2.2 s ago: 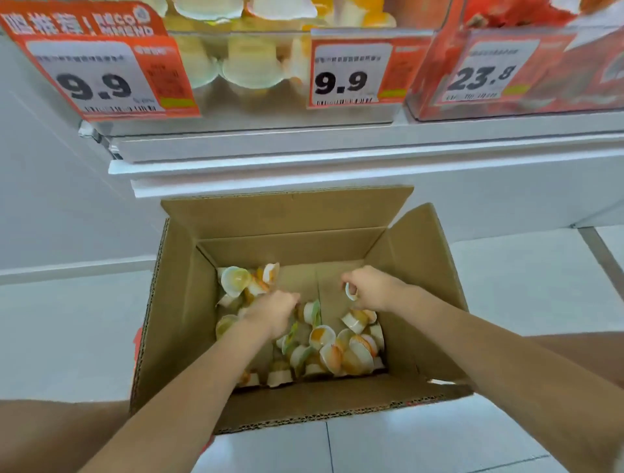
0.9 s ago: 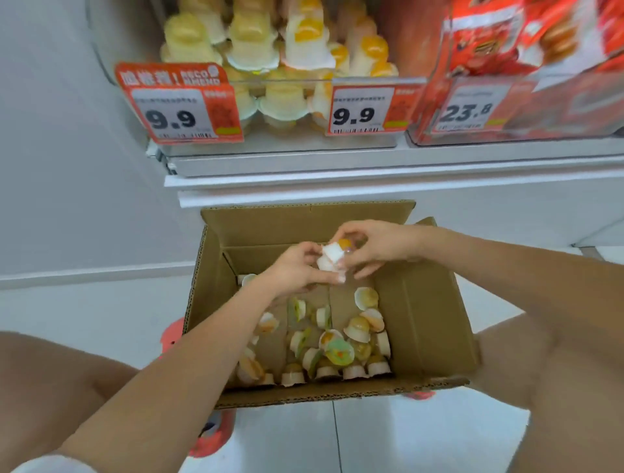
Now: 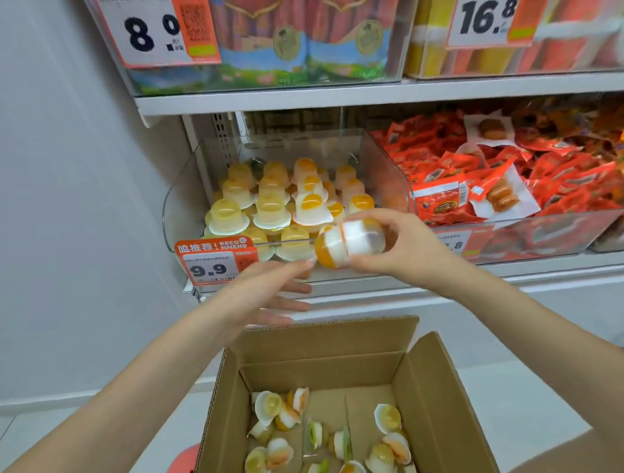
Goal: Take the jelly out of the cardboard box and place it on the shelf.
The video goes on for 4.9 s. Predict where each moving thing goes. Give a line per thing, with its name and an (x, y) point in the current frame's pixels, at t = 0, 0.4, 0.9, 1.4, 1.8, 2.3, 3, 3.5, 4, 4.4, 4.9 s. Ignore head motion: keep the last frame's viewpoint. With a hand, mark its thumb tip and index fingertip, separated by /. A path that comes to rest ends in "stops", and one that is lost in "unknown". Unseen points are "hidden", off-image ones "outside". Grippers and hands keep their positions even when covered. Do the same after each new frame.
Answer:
orange and white jelly cup: (363, 237) (339, 149) (330, 161) (333, 168) stops
orange and white jelly cup: (331, 248) (332, 167) (330, 174) (333, 180) hidden hidden hidden hidden hidden hidden hidden
orange and white jelly cup: outside outside outside outside outside outside (349, 469) (347, 444) (351, 430) (350, 436) (345, 432)
orange and white jelly cup: (287, 415) (287, 415) (287, 415) (287, 415) (287, 415) (287, 415) (287, 415) (287, 415) (287, 415) (287, 415) (303, 412)
green-lidded yellow jelly cup: hidden hidden hidden hidden hidden hidden hidden outside (305, 467) outside outside
left hand: (321, 264)/(316, 275) (280, 274)/(271, 272) (275, 296)/(273, 273) (277, 290)/(274, 272) (285, 309)/(281, 284) (295, 458)/(305, 434) outside outside outside/(309, 454) (268, 431)/(282, 412) (305, 424)/(296, 403)
right hand: (340, 263)/(338, 225) (331, 170)/(336, 154) (321, 171)/(322, 153) (336, 187)/(328, 171) (332, 175)/(326, 145) (377, 441)/(361, 421) outside/(341, 457) (349, 457)/(345, 438) (357, 421)/(343, 431) (353, 427)/(342, 436) (349, 426)/(339, 431)

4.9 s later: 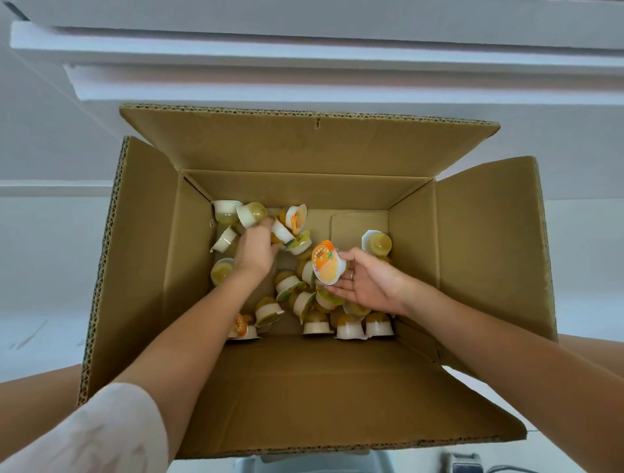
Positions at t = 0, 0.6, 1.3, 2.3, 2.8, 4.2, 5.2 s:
orange and white jelly cup: (329, 262) (325, 105) hidden outside outside stops
orange and white jelly cup: (280, 232) (263, 150) hidden outside hidden hidden hidden
orange and white jelly cup: (249, 267) (249, 267) (249, 267) (249, 267) (249, 267) (272, 250) hidden
orange and white jelly cup: (237, 326) (237, 326) hidden hidden hidden (255, 280) hidden
left hand: (281, 244)/(272, 222) (260, 110)/(298, 116) unknown
right hand: (335, 257)/(321, 259) (305, 152)/(314, 97) unknown

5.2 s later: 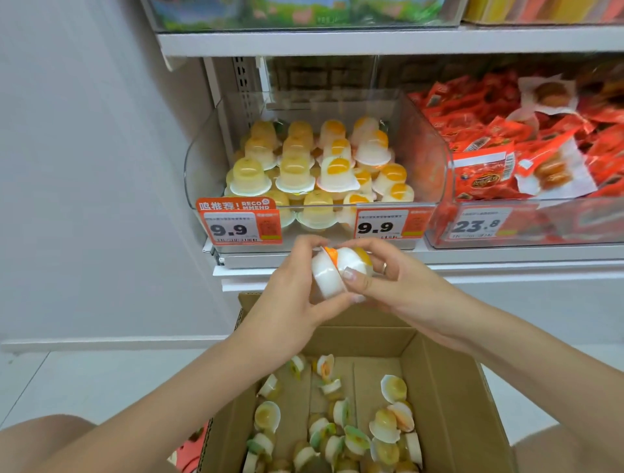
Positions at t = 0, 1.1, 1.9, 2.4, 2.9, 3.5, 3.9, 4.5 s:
orange and white jelly cup: (353, 263) (379, 156) (378, 171) stops
orange and white jelly cup: (327, 273) (376, 177) hidden hidden hidden hidden hidden hidden
left hand: (364, 293)/(336, 243) (284, 262)/(269, 233) (285, 258)/(267, 230) (285, 262)/(268, 231) (285, 261)/(268, 230) (298, 290)/(286, 255) (301, 376)/(314, 357) (301, 455)/(321, 442)
right hand: (343, 275)/(333, 253) (369, 183)/(383, 139) (377, 201)/(364, 164) (378, 201)/(362, 159) (376, 196)/(369, 158) (411, 224)/(386, 193) (377, 366)/(357, 353) (379, 431)/(371, 416)

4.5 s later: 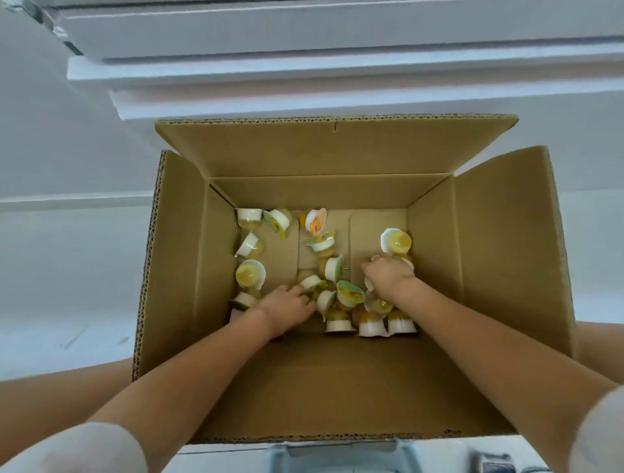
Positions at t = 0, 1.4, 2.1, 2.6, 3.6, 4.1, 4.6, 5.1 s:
green-lidded yellow jelly cup: (378, 304) (378, 304) (378, 304) (378, 304) (378, 304) (378, 298) (378, 292) (400, 173)
green-lidded yellow jelly cup: (311, 282) (311, 282) (311, 282) (311, 282) (311, 282) (311, 282) (310, 281) (321, 180)

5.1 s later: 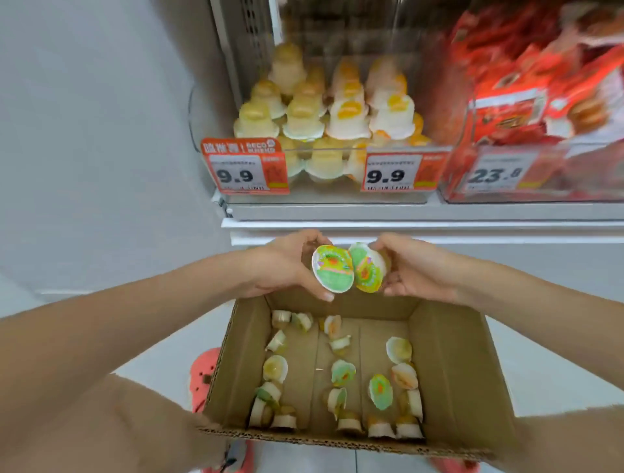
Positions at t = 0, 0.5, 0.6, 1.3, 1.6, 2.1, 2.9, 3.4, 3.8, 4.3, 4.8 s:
green-lidded yellow jelly cup: (368, 267) (392, 179) (385, 178) (342, 183) (332, 101) (278, 73) (275, 81) stops
green-lidded yellow jelly cup: (332, 268) (348, 206) (348, 201) (315, 202) (302, 125) (272, 96) hidden hidden hidden hidden hidden
green-lidded yellow jelly cup: (380, 392) (380, 392) (380, 392) (380, 392) (380, 392) (380, 392) (380, 392) (367, 389) (375, 373) (388, 273) (376, 157)
green-lidded yellow jelly cup: (342, 373) (342, 373) (342, 373) (342, 373) (342, 373) (342, 373) (342, 373) (346, 372) (350, 371) (353, 272) (362, 199)
left hand: (331, 304)/(335, 257) (352, 255)/(340, 204) (357, 249)/(342, 199) (352, 216)/(324, 176) (299, 197)/(276, 162) (247, 231)/(255, 193) (274, 291)/(288, 273) (330, 365)/(353, 356) (339, 367)/(350, 353) (358, 297)/(355, 255) (373, 212)/(370, 185)
right hand: (368, 245)/(361, 256) (392, 169)/(375, 175) (389, 165)/(374, 172) (327, 202)/(322, 174) (304, 124)/(319, 92) (263, 95)/(289, 42) (337, 309)/(336, 298) (362, 403)/(361, 367) (364, 380)/(373, 363) (378, 259)/(378, 261) (377, 151)/(367, 134)

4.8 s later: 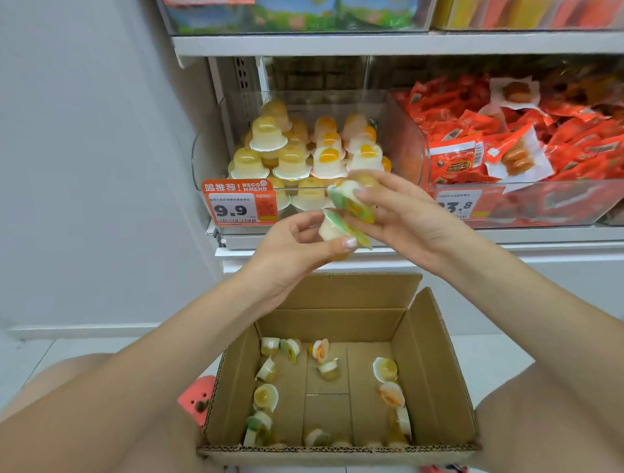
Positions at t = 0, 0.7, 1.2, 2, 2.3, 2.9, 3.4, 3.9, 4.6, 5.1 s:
green-lidded yellow jelly cup: (352, 198) (343, 199) (345, 212) (314, 92) (313, 108) (310, 120) stops
green-lidded yellow jelly cup: (342, 231) (323, 227) (322, 234) (306, 110) (308, 124) hidden hidden hidden hidden hidden
green-lidded yellow jelly cup: (385, 370) (385, 370) (385, 370) (385, 370) (385, 370) (385, 370) (385, 370) (381, 339) (371, 268) (362, 222)
green-lidded yellow jelly cup: (329, 369) (329, 369) (329, 369) (329, 369) (329, 369) (329, 369) (329, 369) (331, 364) (326, 271) (336, 242)
left hand: (351, 241)/(348, 220) (324, 200)/(343, 206) (327, 203)/(348, 222) (275, 199)/(266, 196) (269, 201)/(262, 189) (274, 238)/(276, 231) (298, 374)/(302, 372) (341, 359)/(325, 360) (320, 297)/(328, 265) (353, 271)/(333, 231)
right hand: (353, 194)/(344, 179) (337, 237)/(339, 186) (336, 246)/(321, 204) (299, 114)/(316, 78) (305, 132)/(314, 94) (328, 162)/(329, 147) (388, 347)/(371, 347) (385, 379)/(376, 356) (372, 256)/(372, 263) (354, 209)/(350, 207)

